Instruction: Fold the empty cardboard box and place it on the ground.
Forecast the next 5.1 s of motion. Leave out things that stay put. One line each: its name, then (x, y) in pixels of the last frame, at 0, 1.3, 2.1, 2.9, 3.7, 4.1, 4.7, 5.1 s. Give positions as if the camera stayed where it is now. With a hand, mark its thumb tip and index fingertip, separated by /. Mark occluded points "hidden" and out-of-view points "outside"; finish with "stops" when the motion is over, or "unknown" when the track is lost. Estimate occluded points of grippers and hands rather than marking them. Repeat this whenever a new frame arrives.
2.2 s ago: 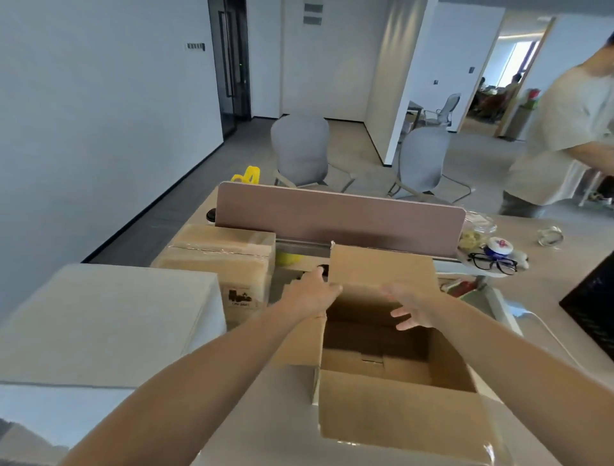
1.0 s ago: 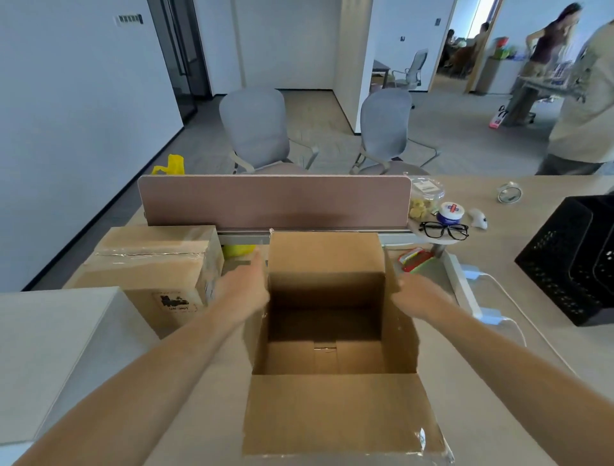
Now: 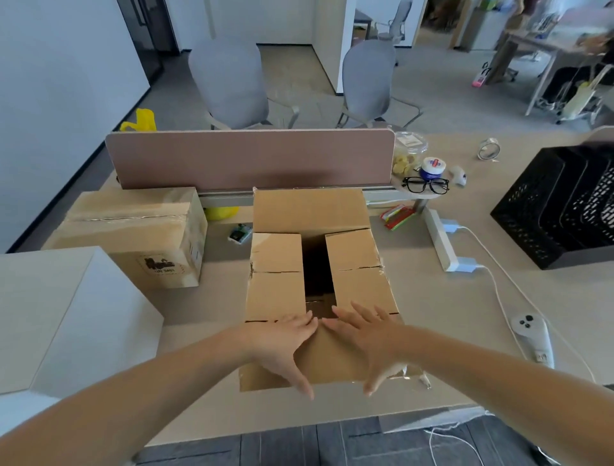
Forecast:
brown cardboard box with torn surface: (319, 288) (317, 260) (318, 271) (317, 271) outside hidden hidden hidden
left hand: (317, 388)/(318, 315) (256, 184)/(247, 191) (311, 260)/(310, 240) (278, 259)/(266, 238) outside unknown
right hand: (365, 395)/(323, 318) (360, 186)/(368, 194) (320, 262)/(322, 239) (345, 269)/(356, 240) (147, 83)/(144, 6) outside unknown

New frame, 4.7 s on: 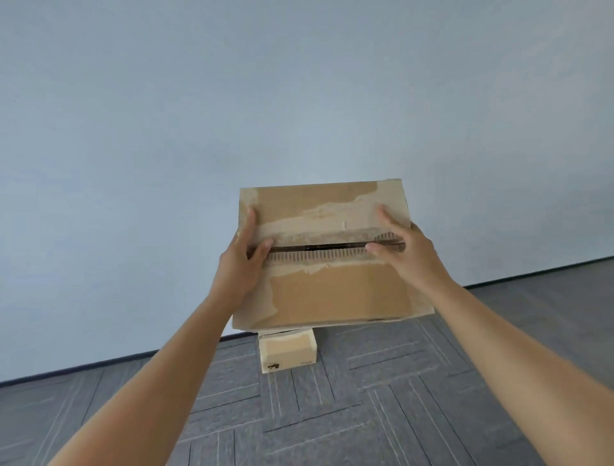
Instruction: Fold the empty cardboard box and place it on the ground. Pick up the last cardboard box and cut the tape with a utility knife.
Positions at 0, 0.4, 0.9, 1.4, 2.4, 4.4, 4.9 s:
brown cardboard box with torn surface: (326, 254) (290, 234) (284, 296) (285, 313) (311, 270) hidden hidden
left hand: (267, 236)/(251, 205) (259, 233)/(250, 218) (263, 296)/(257, 285) (267, 310)/(261, 301) (364, 221)/(367, 225) outside unknown
right hand: (364, 242)/(375, 205) (311, 234)/(317, 218) (299, 295)/(301, 282) (298, 310)/(300, 299) (376, 231)/(378, 236) unknown

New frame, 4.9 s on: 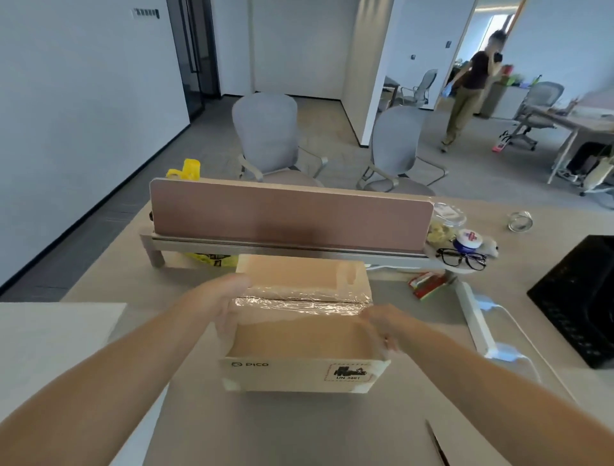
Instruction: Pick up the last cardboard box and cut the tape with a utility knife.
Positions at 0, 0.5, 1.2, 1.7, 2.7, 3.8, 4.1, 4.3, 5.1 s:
brown cardboard box with clear tape: (302, 322) (336, 369) (335, 363) stops
slim utility knife: (438, 445) (438, 445) (452, 446) (430, 363) (429, 354) (431, 356) (433, 364) (436, 368) (446, 384)
right hand: (361, 318)/(360, 319) (399, 362)/(399, 373) (459, 461)/(455, 455) (432, 380)/(434, 373) (427, 357)/(422, 353) (439, 362)/(434, 363) (439, 370)/(434, 370) (441, 372)/(430, 370) (445, 391)/(443, 392)

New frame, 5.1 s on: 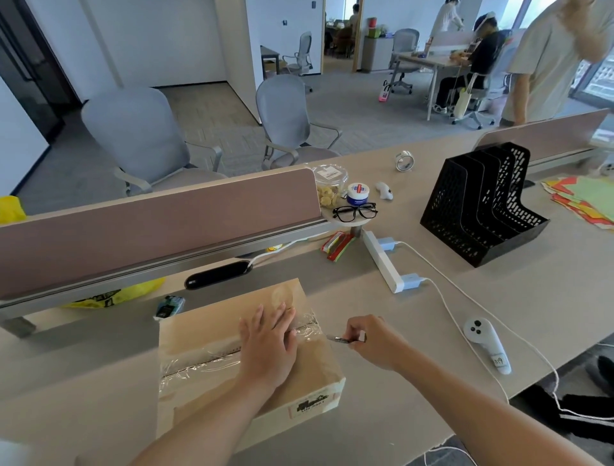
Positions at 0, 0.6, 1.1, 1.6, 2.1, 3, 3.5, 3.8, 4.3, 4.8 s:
brown cardboard box with clear tape: (245, 363) (249, 371) (201, 375) (245, 364) (258, 373) (249, 379) (249, 379) (249, 379) (259, 379) (253, 383)
slim utility knife: (345, 339) (332, 348) (243, 298) (283, 327) (280, 322) (338, 341) (343, 356) (352, 378) (283, 328) (161, 385)
left hand: (294, 329)/(292, 309) (268, 306)/(261, 279) (185, 342)/(152, 318) (232, 330)/(225, 326) (235, 341)/(203, 320) (321, 361)/(309, 322) (321, 360)/(309, 323) (320, 359)/(309, 322) (204, 359)/(203, 339) (162, 397)/(152, 419)
right hand: (352, 343)/(348, 345) (326, 399)/(334, 350) (267, 311)/(254, 301) (286, 320)/(291, 327) (294, 331)/(288, 330) (347, 343)/(336, 336) (349, 356)/(340, 352) (354, 372)/(346, 368) (295, 329)/(290, 326) (181, 372)/(171, 373)

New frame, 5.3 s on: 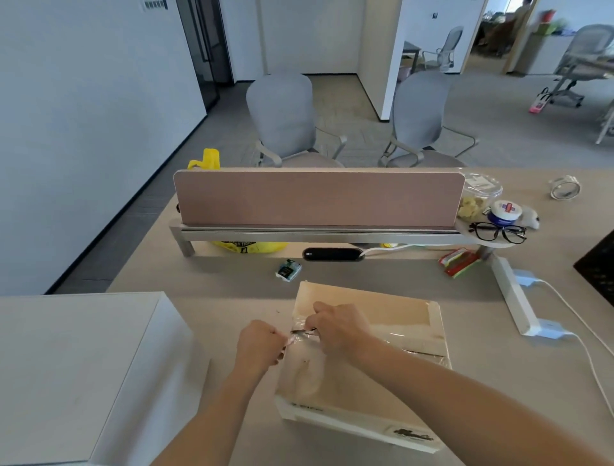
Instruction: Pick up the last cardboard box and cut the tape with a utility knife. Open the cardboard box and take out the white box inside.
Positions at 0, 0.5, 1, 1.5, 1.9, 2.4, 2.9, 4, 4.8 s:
brown cardboard box with clear tape: (365, 363) (358, 359) (363, 356) (363, 356) (363, 356) (363, 356) (369, 361) (372, 362) (379, 393)
slim utility knife: (304, 331) (387, 344) (425, 349) (475, 326) (470, 418) (475, 432) (484, 446) stops
left hand: (289, 343)/(283, 353) (282, 333)/(281, 333) (407, 369)/(390, 316) (415, 368)/(394, 314) (414, 367)/(395, 316) (414, 368)/(394, 316) (336, 333)/(307, 304) (331, 354)/(319, 323) (355, 394)/(347, 400)
right hand: (320, 330)/(305, 328) (405, 339)/(388, 336) (449, 346)/(425, 345) (496, 333)/(486, 325) (494, 443)/(490, 442) (487, 444)/(495, 447) (449, 357)/(450, 363) (435, 364)/(439, 362) (439, 394)/(443, 408)

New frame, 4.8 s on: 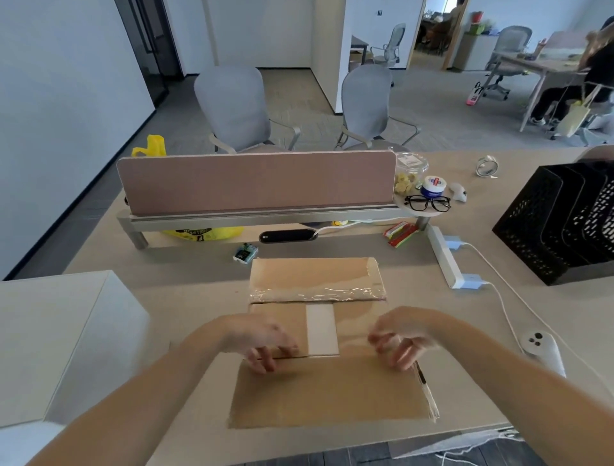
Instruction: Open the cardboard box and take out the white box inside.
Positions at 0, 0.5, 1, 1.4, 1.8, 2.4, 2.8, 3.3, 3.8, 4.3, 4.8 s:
brown cardboard box with clear tape: (324, 341) (324, 345) (322, 334) (321, 311) (321, 316) (321, 311) (319, 315) stops
white box: (321, 330) (321, 330) (321, 330) (321, 330) (321, 330) (321, 330) (321, 330) (319, 313) (320, 312) (323, 283) (266, 210)
left hand: (300, 340)/(295, 348) (304, 361)/(300, 349) (282, 299)/(281, 278) (261, 245)/(275, 224) (314, 268)/(283, 248) (267, 250)/(271, 255) (260, 284)/(261, 270) (268, 274)/(269, 271) (267, 297)/(264, 298) (270, 267)/(256, 263) (191, 193)/(167, 182)
right hand: (372, 333)/(376, 345) (363, 348)/(369, 338) (364, 297)/(363, 265) (371, 241)/(378, 227) (322, 271)/(347, 246) (358, 260)/(360, 260) (378, 282)/(371, 268) (372, 277)/(371, 280) (367, 288)/(374, 290) (369, 251)/(376, 249) (308, 179)/(328, 169)

